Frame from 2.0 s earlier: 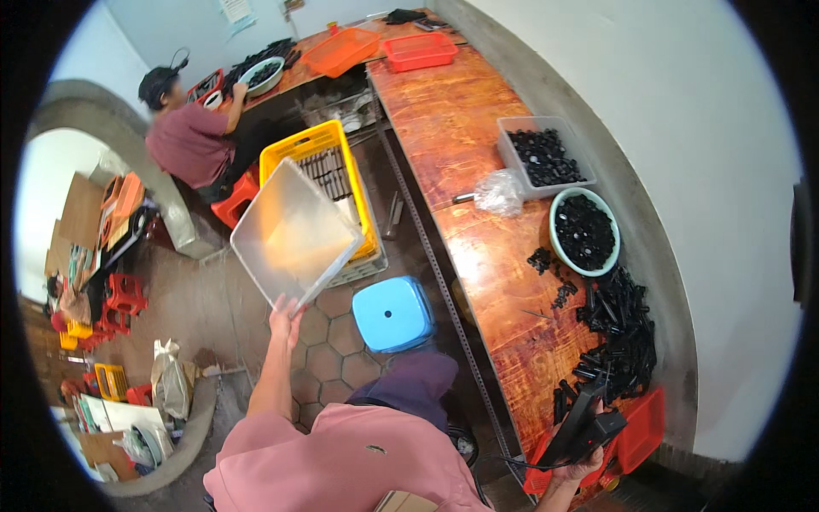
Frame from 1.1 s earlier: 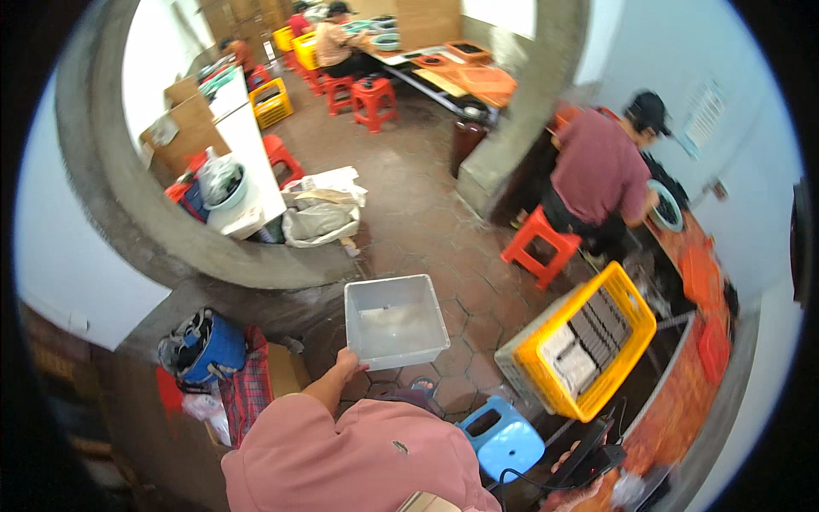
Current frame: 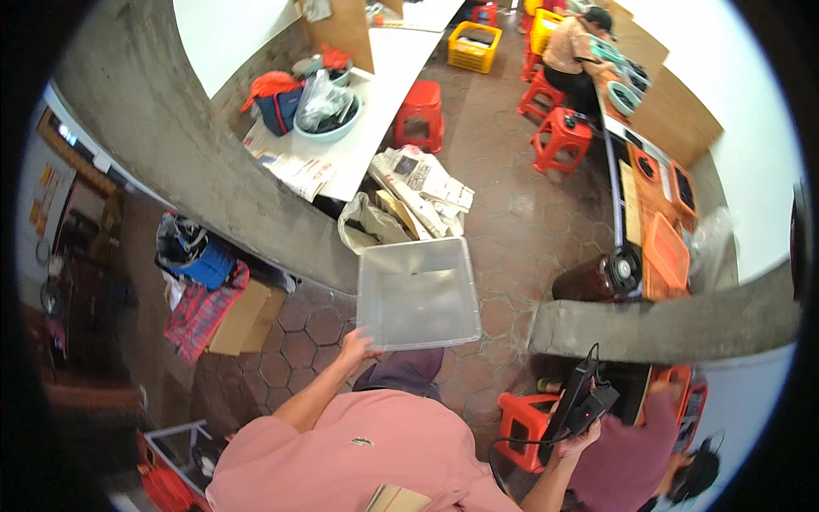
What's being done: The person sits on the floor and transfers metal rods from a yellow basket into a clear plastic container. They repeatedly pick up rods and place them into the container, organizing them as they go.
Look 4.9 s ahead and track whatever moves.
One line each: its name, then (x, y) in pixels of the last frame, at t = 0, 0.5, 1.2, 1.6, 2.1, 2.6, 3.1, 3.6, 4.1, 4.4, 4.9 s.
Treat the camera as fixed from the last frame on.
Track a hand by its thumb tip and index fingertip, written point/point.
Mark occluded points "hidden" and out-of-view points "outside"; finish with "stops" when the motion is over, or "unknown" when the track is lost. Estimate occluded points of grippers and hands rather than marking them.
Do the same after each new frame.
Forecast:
clear plastic container: (417, 293) (509, 198) (474, 126) (478, 98) (487, 48) (479, 29) (479, 22) (471, 31) (477, 34) stops
black device with adapter and cable: (580, 404) (637, 240) (614, 104) (586, 68) (551, 35) (530, 8) (527, 3) (537, 5) (542, 7) (534, 4) outside
left hand: (371, 338)/(373, 327) (468, 220)/(461, 211) (472, 161)/(464, 162) (475, 122)/(470, 125) (475, 60)/(472, 61) (468, 37)/(464, 40) (461, 25)/(460, 26) (456, 35)/(453, 38) (459, 38)/(457, 39) stops
right hand: (600, 417)/(590, 384) (659, 242)/(642, 233) (626, 100)/(609, 100) (597, 65)/(585, 68) (559, 32)/(550, 37) (537, 5)/(531, 10) outside/(530, 6) (541, 1)/(541, 9) (545, 1)/(547, 12) outside/(541, 10) outside/(529, 5)

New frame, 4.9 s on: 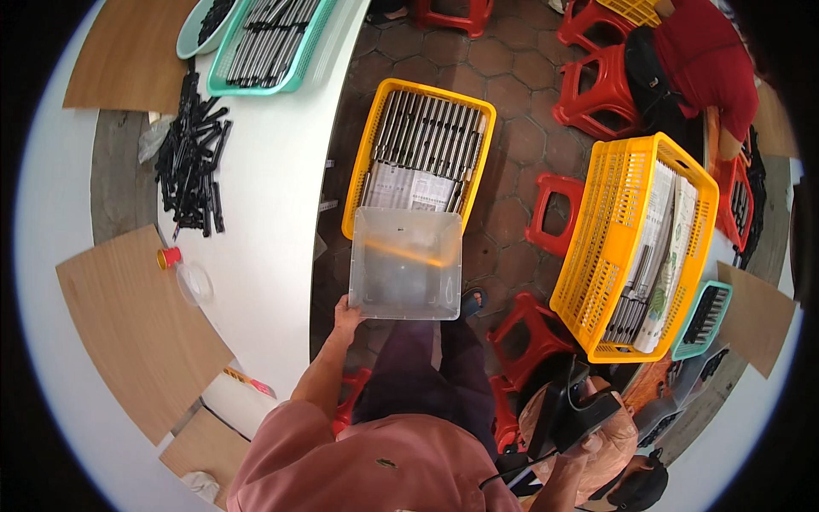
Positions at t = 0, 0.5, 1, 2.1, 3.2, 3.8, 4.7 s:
clear plastic container: (406, 264) (430, 291) (496, 295) (482, 258) stops
black device with adapter and cable: (573, 415) (548, 408) (516, 413) (490, 307) (488, 307) (508, 321) (510, 320)
bunch of metal rods: hidden hidden hidden (437, 169) (434, 146) (438, 152) (474, 252)
left hand: (359, 306)/(359, 295) (385, 328)/(382, 315) (447, 312)/(449, 299) (450, 289)/(444, 284) (449, 159)/(437, 135) (441, 165)/(430, 137) (467, 259)/(477, 242)
right hand: (588, 439)/(585, 381) (565, 432)/(551, 373) (525, 426)/(525, 382) (495, 320)/(495, 290) (494, 322)/(495, 288) (510, 334)/(515, 308) (516, 332)/(512, 306)

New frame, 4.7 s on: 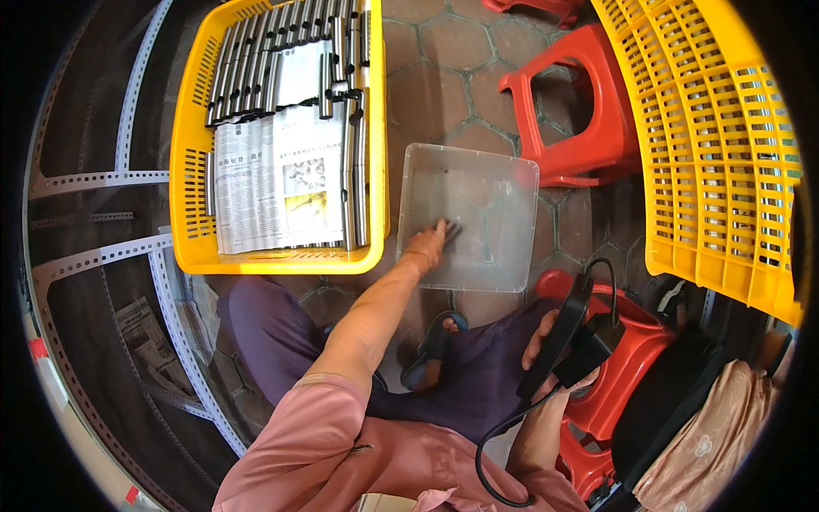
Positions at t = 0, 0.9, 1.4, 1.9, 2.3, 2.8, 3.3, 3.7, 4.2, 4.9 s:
black device with adapter and cable: (575, 343) (564, 327) (552, 327) (552, 331) (545, 332) (569, 330) (567, 336) (560, 332) (548, 310) (539, 308)
bunch of metal rods: (445, 237) (414, 254) stops
bunch of metal rods: (340, 61) (340, 61) (335, 76) (344, 53) (336, 59) (480, 214) (452, 249) (451, 254) stops
bunch of metal rods: (354, 182) (354, 182) (354, 182) (354, 182) (354, 182) (354, 182) (354, 182) (354, 182) (353, 187) (349, 123)
left hand: (438, 254)/(445, 219) (464, 266)/(457, 256) (331, 89)/(317, 82) (362, 64)/(324, 46) (342, 75)/(314, 63) (482, 240)/(455, 201) (467, 241)/(460, 207) (467, 266)/(467, 258) (360, 207)/(338, 184) (353, 136)/(328, 119)
right hand: (599, 366)/(569, 308) (594, 352)/(559, 293) (585, 349)/(566, 281) (579, 353)/(563, 287) (582, 353)/(556, 281) (599, 355)/(569, 292) (594, 346)/(567, 295) (592, 352)/(557, 300) (588, 327)/(564, 259) (580, 330)/(552, 262)

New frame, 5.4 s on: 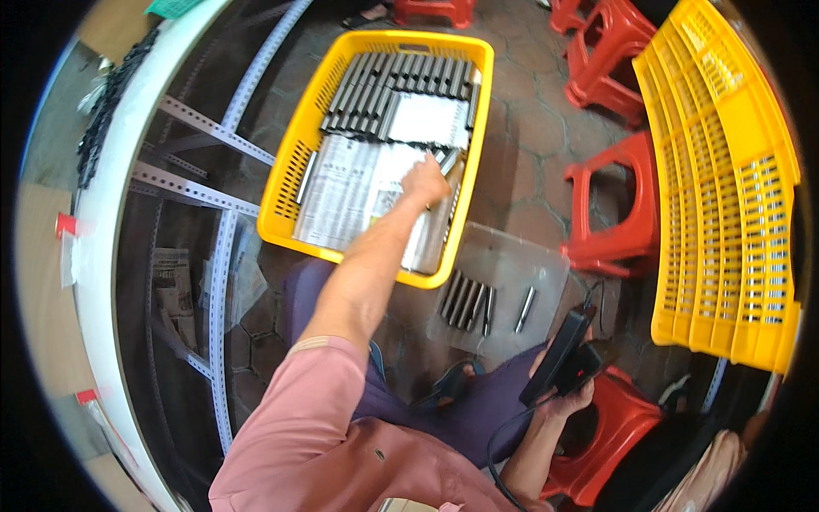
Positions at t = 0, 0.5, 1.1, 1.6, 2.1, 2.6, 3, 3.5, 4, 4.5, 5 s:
black device with adapter and cable: (563, 361) (578, 372) (566, 359) (571, 351) (558, 353) (569, 360) (580, 363) (588, 363) (589, 365) (583, 371) (582, 374)
bunch of metal rods: (440, 170) (527, 295) (514, 308) (514, 308) (514, 308) (514, 308) (514, 308) (514, 308) (514, 308) hidden hidden
bunch of metal rods: (374, 111) (374, 111) (374, 111) (379, 108) (385, 107) (388, 99) (433, 89) (473, 295) (475, 301) stops
left hand: (445, 182)/(428, 162) (527, 317)/(516, 288) (496, 342)/(492, 330) (396, 127)/(365, 106) (394, 127)/(364, 104) (382, 120)/(372, 106) (457, 100)/(439, 85) (478, 318)/(458, 296) (493, 309)/(499, 279) (512, 300)/(525, 289) (528, 320)/(528, 315)
right hand: (594, 379)/(587, 325) (605, 394)/(592, 341) (590, 377)/(584, 322) (599, 365)/(590, 316) (584, 373)/(581, 323) (595, 376)/(592, 326) (600, 382)/(596, 331) (609, 386)/(602, 329) (607, 388)/(599, 336) (599, 395)/(597, 342) (599, 395)/(596, 343)

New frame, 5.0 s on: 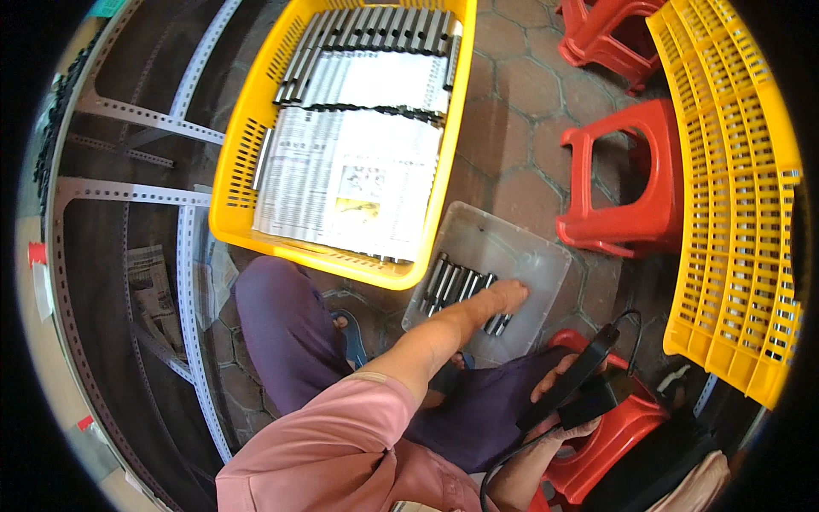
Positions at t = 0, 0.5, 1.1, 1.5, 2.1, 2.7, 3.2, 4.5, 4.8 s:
black device with adapter and cable: (581, 388) (574, 371) (565, 373) (561, 373) (588, 373) (600, 386) (589, 381) (554, 409) (559, 403)
bunch of metal rods: (294, 77) (294, 77) (302, 74) (303, 76) (559, 236) (452, 292) (454, 290) stops
bunch of metal rods: (326, 29) (326, 29) (326, 29) (326, 29) (326, 29) (326, 29) (326, 29) (330, 30) (345, 23)
left hand: (518, 300)/(518, 294) (519, 298)/(508, 291) (312, 83)/(286, 75) (301, 86)/(290, 79) (549, 273)/(539, 226) (459, 317)/(443, 285) (474, 283)/(472, 274) (343, 42)/(312, 29) (354, 43)/(325, 22)
right hand: (599, 415)/(599, 350) (596, 395)/(603, 331) (589, 403)/(586, 332) (584, 401)/(584, 332) (609, 398)/(600, 334) (610, 408)/(598, 356) (611, 409)/(592, 349) (580, 419)/(548, 379) (576, 434)/(550, 378)

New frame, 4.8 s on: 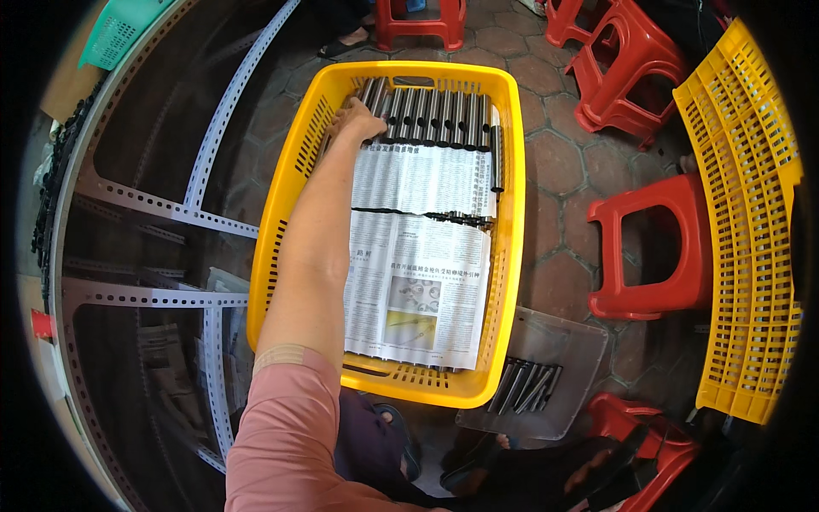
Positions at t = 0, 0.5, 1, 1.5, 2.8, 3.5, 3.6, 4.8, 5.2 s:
black device with adapter and cable: (614, 471) (615, 469) (618, 464) (636, 452) (627, 452) (616, 469) (616, 470) (623, 467) (628, 462)
bunch of metal rods: (369, 101) (377, 102) (360, 103) (631, 291) (541, 383) (538, 391) stops
bunch of metal rods: (413, 115) (413, 115) (413, 115) (413, 115) (413, 115) (413, 118) (415, 120) (394, 138) (555, 364)
left hand: (380, 125)/(346, 98) (364, 126)/(352, 99) (353, 131)/(336, 112) (617, 347)/(603, 302) (564, 402)/(563, 387) (413, 123)/(385, 105) (413, 123)/(384, 104) (414, 116)/(412, 117) (547, 392)/(535, 353)
right hand: (630, 491)/(604, 452) (633, 481)/(604, 450) (637, 466)/(610, 446) (651, 470)/(641, 423) (640, 459)/(622, 435) (637, 468)/(615, 443) (639, 466)/(615, 446) (636, 471)/(601, 455) (644, 480)/(641, 427)

